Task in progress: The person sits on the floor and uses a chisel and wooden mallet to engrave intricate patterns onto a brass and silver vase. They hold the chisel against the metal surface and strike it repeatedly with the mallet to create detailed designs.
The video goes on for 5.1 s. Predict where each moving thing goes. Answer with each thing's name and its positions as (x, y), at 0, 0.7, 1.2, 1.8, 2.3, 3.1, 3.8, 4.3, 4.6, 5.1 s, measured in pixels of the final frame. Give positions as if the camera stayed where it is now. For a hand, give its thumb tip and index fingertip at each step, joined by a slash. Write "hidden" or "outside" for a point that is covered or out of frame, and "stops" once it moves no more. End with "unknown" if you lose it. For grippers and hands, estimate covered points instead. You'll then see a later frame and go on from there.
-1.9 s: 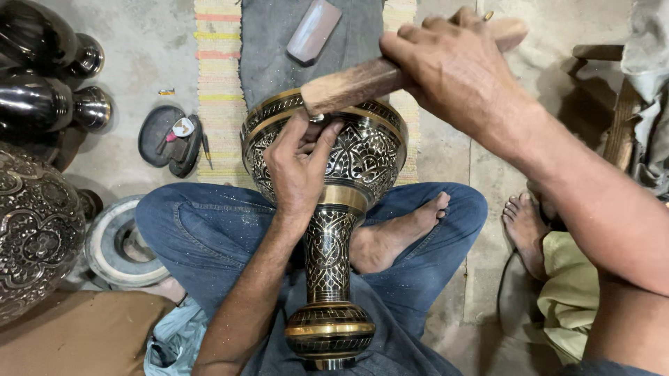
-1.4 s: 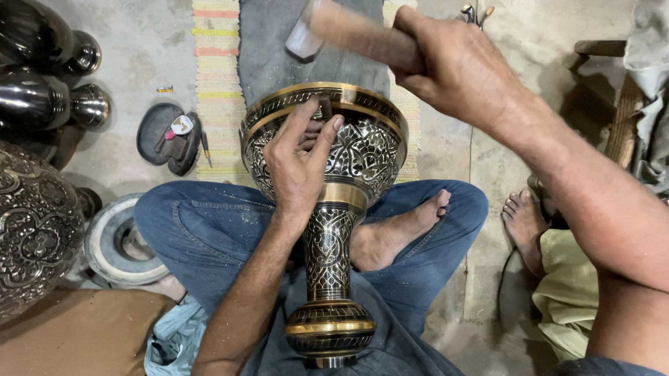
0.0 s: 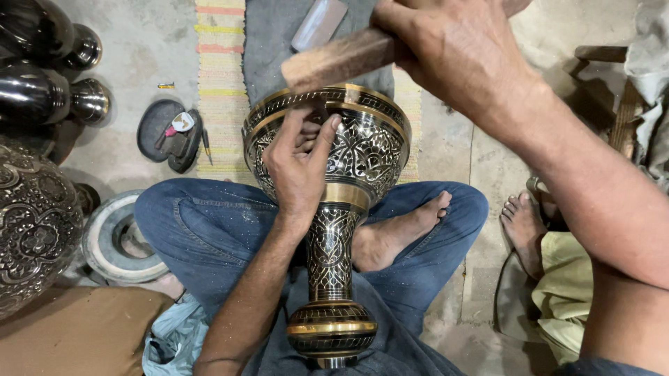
wooden mallet stick: (406, 38) (399, 41) (410, 58) (411, 61) (402, 49) (376, 46) (383, 51) (394, 52) (401, 61) (397, 69)
small metal chisel: (321, 112) (321, 108) (322, 113) (324, 112) (324, 107) (308, 123) (305, 123) (271, 120) (306, 129) (291, 106)
left hand: (333, 122)/(319, 108) (333, 122)/(320, 110) (334, 120)/(320, 103) (334, 121)/(322, 102) (335, 120)/(322, 100) (324, 128)/(305, 117) (321, 127)/(303, 121) (295, 123)/(281, 112) (324, 128)/(311, 118) (310, 110)/(298, 87)
right hand: (382, 46)/(391, 27) (391, 63)/(388, 34) (394, 72)/(399, 45) (394, 75)/(390, 36) (397, 72)/(402, 44) (379, 60)/(378, 31) (374, 54)/(373, 35) (394, 68)/(401, 34) (392, 69)/(392, 44) (397, 80)/(399, 53)

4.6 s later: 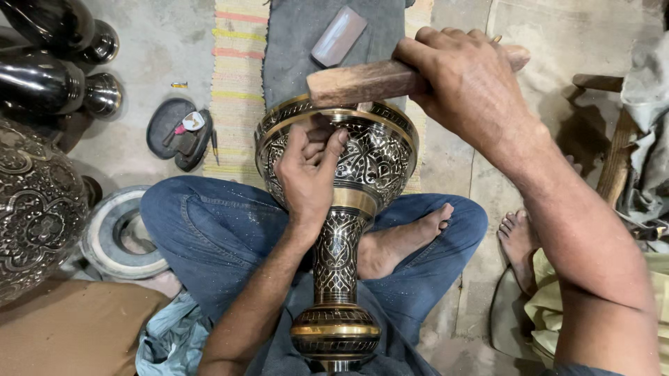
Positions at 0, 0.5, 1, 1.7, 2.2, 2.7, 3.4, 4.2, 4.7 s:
wooden mallet stick: (417, 74) (412, 82) (418, 81) (429, 71) (423, 93) (428, 73) (432, 65) (417, 74) (407, 31)
small metal chisel: (322, 134) (309, 111) (352, 106) (355, 106) (355, 110) (358, 106) (356, 108) (339, 94) (336, 95)
left hand: (340, 134)/(328, 124) (327, 116)/(317, 94) (352, 127)/(348, 99) (356, 126)/(353, 99) (356, 127)/(351, 105) (358, 125)/(355, 100) (357, 129)/(352, 103) (346, 112)/(339, 89) (345, 113)/(336, 92)
right hand: (408, 82)/(410, 58) (411, 92)/(414, 67) (417, 98)/(419, 65) (421, 97)/(431, 71) (421, 107)/(427, 77) (420, 105)/(427, 77) (422, 109)/(429, 78) (414, 84)/(413, 65) (402, 71)/(399, 39)

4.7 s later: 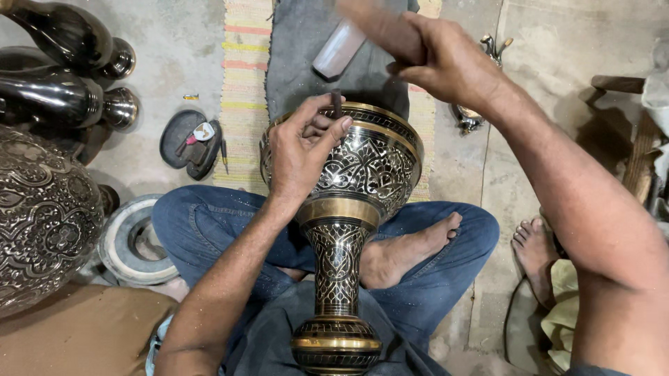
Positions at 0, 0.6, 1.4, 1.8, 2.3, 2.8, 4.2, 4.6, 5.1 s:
wooden mallet stick: (408, 42) (407, 62) (407, 80) (409, 42) (411, 66) (434, 61) (421, 88) (421, 99) (429, 84)
right hand: (403, 81)/(401, 49) (404, 88)/(403, 57) (407, 89)/(397, 52) (403, 78)/(407, 50) (412, 81)/(414, 53) (412, 97)/(423, 74) (415, 114)/(423, 86) (423, 114)/(432, 89) (419, 116)/(423, 84)

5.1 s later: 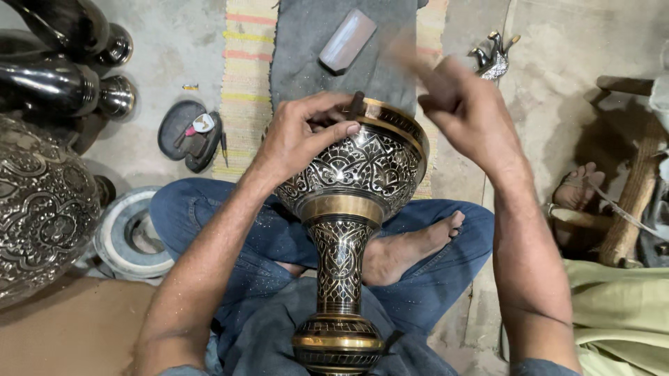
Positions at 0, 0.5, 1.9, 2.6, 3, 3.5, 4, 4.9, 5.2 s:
wooden mallet stick: (437, 84) (410, 70) (411, 49) (412, 36) (409, 41) (395, 45) (394, 49) (396, 51) (375, 34)
small metal chisel: (355, 107) (332, 100) (337, 100) (333, 101) (333, 105) (312, 110) (313, 113) (317, 110) (317, 107)
left hand: (352, 130)/(352, 102) (341, 119)/(336, 96) (344, 117)/(336, 91) (341, 121)/(333, 93) (343, 123)/(332, 102) (328, 125)/(318, 113) (327, 123)/(316, 110) (329, 122)/(316, 105) (330, 121)/(317, 102)
right hand: (427, 116)/(431, 84) (409, 83)/(403, 58) (408, 89)/(405, 51) (407, 74)/(407, 43) (410, 80)/(407, 55) (392, 56)/(379, 34) (374, 54)/(371, 32) (381, 61)/(378, 36) (379, 62)/(378, 37)

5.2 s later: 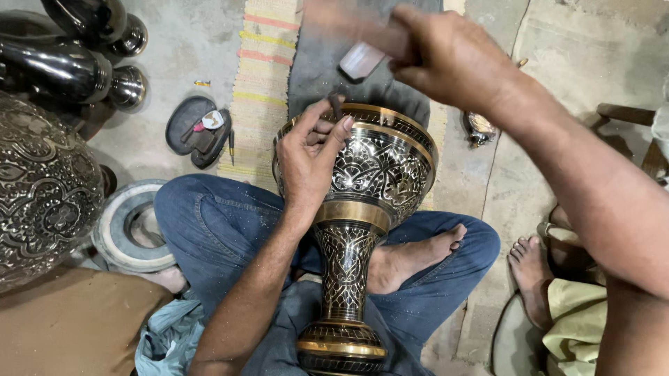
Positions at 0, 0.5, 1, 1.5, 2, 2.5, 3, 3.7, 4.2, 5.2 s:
wooden mallet stick: (402, 42) (409, 71) (413, 72) (421, 42) (425, 54) (403, 58) (387, 44) (389, 61) (401, 69) (407, 73)
small metal chisel: (337, 109) (339, 111) (333, 115) (344, 104) (344, 107) (318, 123) (320, 119) (323, 118) (324, 119) (324, 124)
left hand: (349, 123)/(337, 104) (348, 123)/(338, 110) (344, 127)/(332, 120) (347, 125)/(351, 101) (346, 127)/(342, 102) (334, 135)/(325, 118) (334, 134)/(325, 118) (334, 132)/(326, 117) (334, 133)/(327, 115) (332, 141)/(330, 124)
right hand: (403, 69)/(405, 45) (406, 74)/(403, 47) (403, 77)/(401, 53) (406, 79)/(413, 49) (424, 96)/(416, 65) (396, 65)/(388, 48) (386, 68)/(384, 47) (389, 76)/(388, 52) (396, 78)/(385, 61) (404, 92)/(401, 64)

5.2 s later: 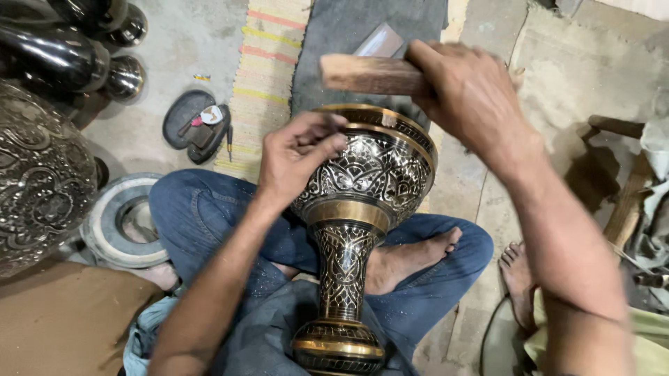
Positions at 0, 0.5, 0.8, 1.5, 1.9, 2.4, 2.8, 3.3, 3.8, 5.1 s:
wooden mallet stick: (418, 77) (429, 130) (440, 135) (451, 133) (443, 147) (435, 144) (440, 143) (425, 151) (469, 139) (421, 129)
small metal chisel: (332, 124) (352, 131) (355, 133) (356, 133) (355, 133) (355, 132) (357, 132) (352, 134) (364, 134) (343, 131)
left hand: (340, 142)/(339, 124) (348, 153)/(358, 131) (348, 152)/(357, 126) (346, 153)/(357, 128) (346, 151)/(357, 129) (347, 149)/(359, 127) (346, 148)/(358, 127) (347, 147)/(357, 124) (352, 152)/(361, 129) (340, 152)/(344, 129)
right hand: (414, 95)/(413, 68) (429, 144)/(438, 118) (435, 146)/(445, 126) (431, 160)/(439, 136) (427, 157)/(444, 140) (430, 165)/(440, 142) (432, 163)/(445, 138) (433, 166)/(444, 141) (437, 158)/(449, 141) (422, 143)/(433, 119)

